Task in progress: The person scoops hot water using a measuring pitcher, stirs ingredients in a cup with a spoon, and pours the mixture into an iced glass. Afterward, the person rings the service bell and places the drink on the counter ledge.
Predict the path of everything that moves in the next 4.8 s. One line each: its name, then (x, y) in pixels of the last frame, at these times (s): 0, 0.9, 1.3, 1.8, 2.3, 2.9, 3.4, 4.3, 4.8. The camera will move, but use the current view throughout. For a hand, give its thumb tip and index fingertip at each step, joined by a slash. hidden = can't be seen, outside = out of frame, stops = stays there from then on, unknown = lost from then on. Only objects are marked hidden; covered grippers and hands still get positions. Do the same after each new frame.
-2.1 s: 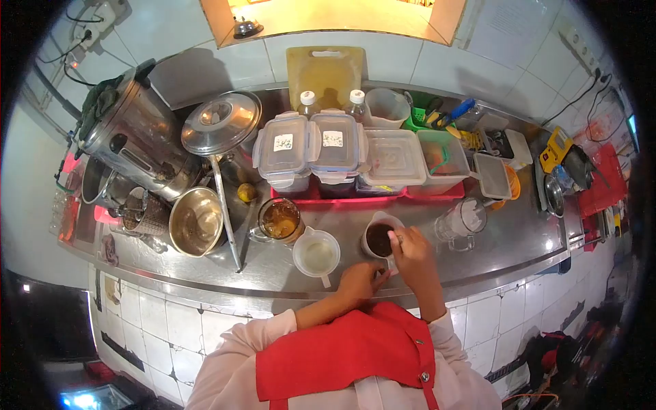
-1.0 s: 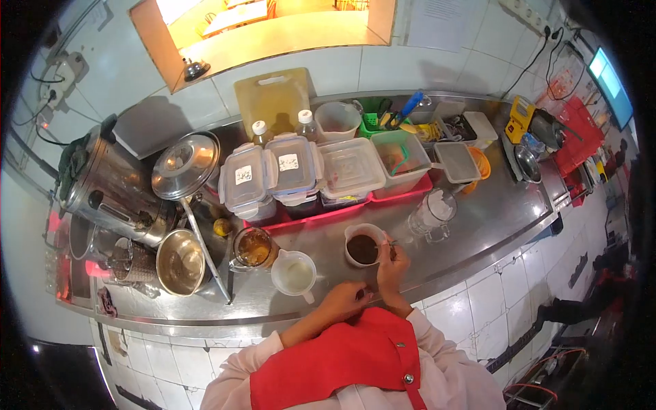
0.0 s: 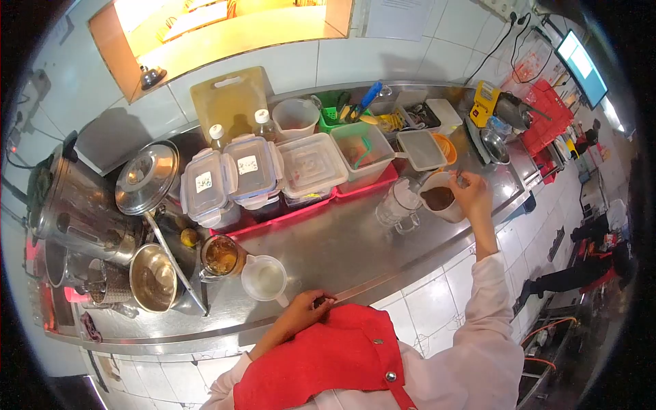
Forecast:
plastic measuring cup for mixing brown drink: (442, 197) (435, 189) (433, 188) (427, 184) (424, 186) (366, 244) (329, 256) (338, 246) (338, 246)
clear plastic water measuring pitcher: (264, 279) (264, 279) (268, 275) (266, 276) (275, 269) (311, 251) (298, 255) (305, 247) (291, 237)
metal spoon: (452, 182) (441, 162) (436, 161) (416, 164) (398, 198) (372, 245) (347, 252) (354, 249) (350, 245)
left hand: (332, 302)/(333, 301) (289, 314)/(287, 300) (296, 312)/(293, 293) (263, 300)/(272, 296) (246, 281)/(253, 283) (279, 240)/(265, 256) (286, 249)/(273, 262) (279, 240)/(273, 250) (264, 242)/(267, 249)
right hand: (453, 175)/(457, 175) (440, 167)/(442, 164) (437, 166)/(441, 165) (424, 170)/(430, 169) (430, 170)/(433, 170) (392, 237)/(393, 225) (348, 249)/(348, 239) (361, 249)/(362, 242) (350, 249)/(350, 244)

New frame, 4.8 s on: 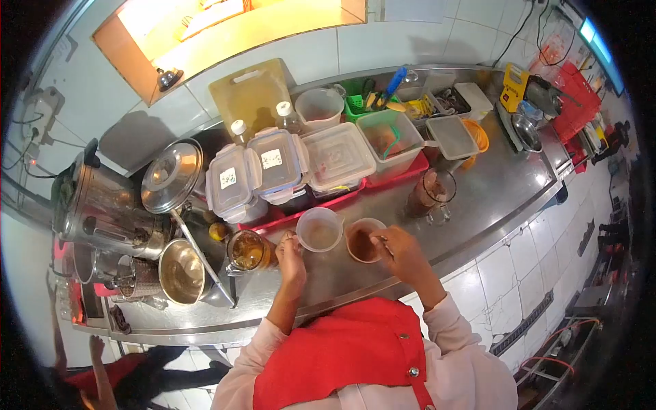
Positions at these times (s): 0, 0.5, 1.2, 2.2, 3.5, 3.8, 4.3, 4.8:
plastic measuring cup for mixing brown drink: (365, 241) (365, 241) (365, 241) (366, 238) (468, 180) (466, 178) (458, 176) (455, 171)
metal spoon: (377, 240) (373, 236) (377, 233) (368, 241) (472, 154) (467, 151) (454, 152) (428, 159)
right hand: (376, 244)/(378, 239) (369, 238)/(374, 236) (372, 233)/(376, 233) (380, 259)/(373, 243) (470, 158)/(475, 159) (466, 156)/(472, 156) (456, 156)/(462, 156) (442, 165)/(450, 164)

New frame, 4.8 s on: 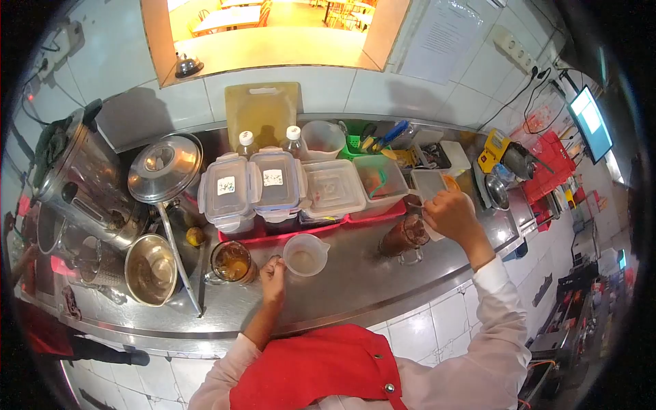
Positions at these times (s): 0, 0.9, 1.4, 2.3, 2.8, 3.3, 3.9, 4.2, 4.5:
plastic measuring cup for mixing brown drink: (437, 218) (432, 243) (428, 248) stops
metal spoon: (416, 205) (450, 245) (464, 233) (429, 227) stops
right hand: (427, 212)/(434, 212) (454, 241)/(453, 240) (480, 233)/(478, 233) (431, 222)/(431, 223) (435, 223)/(432, 226) stops

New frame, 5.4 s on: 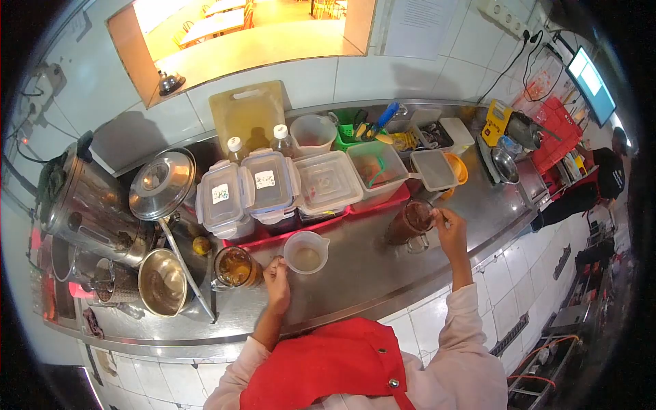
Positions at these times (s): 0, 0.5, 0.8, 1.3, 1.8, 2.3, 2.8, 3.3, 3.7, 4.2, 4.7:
clear plastic water measuring pitcher: (305, 253) (306, 253) (308, 251) (386, 209) (406, 211) (407, 213) (406, 213) (373, 231) (355, 246) (352, 251) (352, 251)
metal spoon: (429, 215) (432, 215) (430, 216) (437, 215) (437, 216) (438, 217) (438, 215) (450, 207) (457, 204) (410, 173) hidden
left hand: (281, 258)/(286, 271) (282, 259)/(286, 272) (284, 256)/(290, 268) (357, 191)/(355, 209) (400, 182)/(396, 196) (408, 187)/(397, 199) (407, 186)/(395, 198) (341, 218)/(346, 223) (325, 247)/(329, 252) (297, 307)/(286, 295) (179, 279)/(163, 270)
right hand: (437, 210)/(435, 213) (439, 210)/(436, 213) (439, 210)/(437, 214) (441, 212)/(441, 213) (442, 215)/(443, 218) (441, 215)/(442, 218) (443, 216)/(444, 219) (454, 200)/(456, 200) (462, 201)/(463, 197) (454, 163)/(445, 166) (425, 188)/(435, 177)

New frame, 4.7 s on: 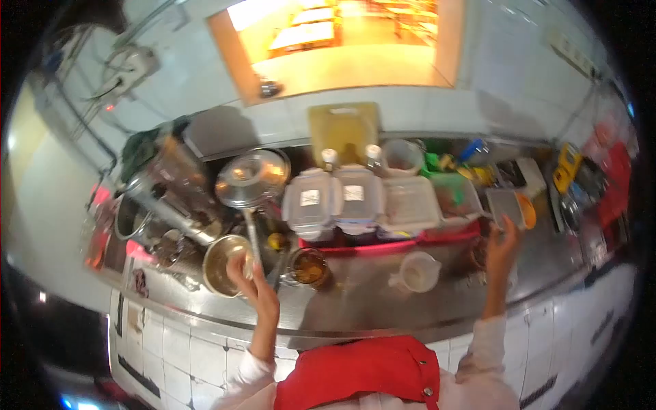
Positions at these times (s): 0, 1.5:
glass mug with ice: (480, 253) (499, 232)
left hand: (255, 264)/(241, 253) (267, 261)/(272, 256)
right hand: (494, 225)/(505, 216) (519, 245)/(510, 250)

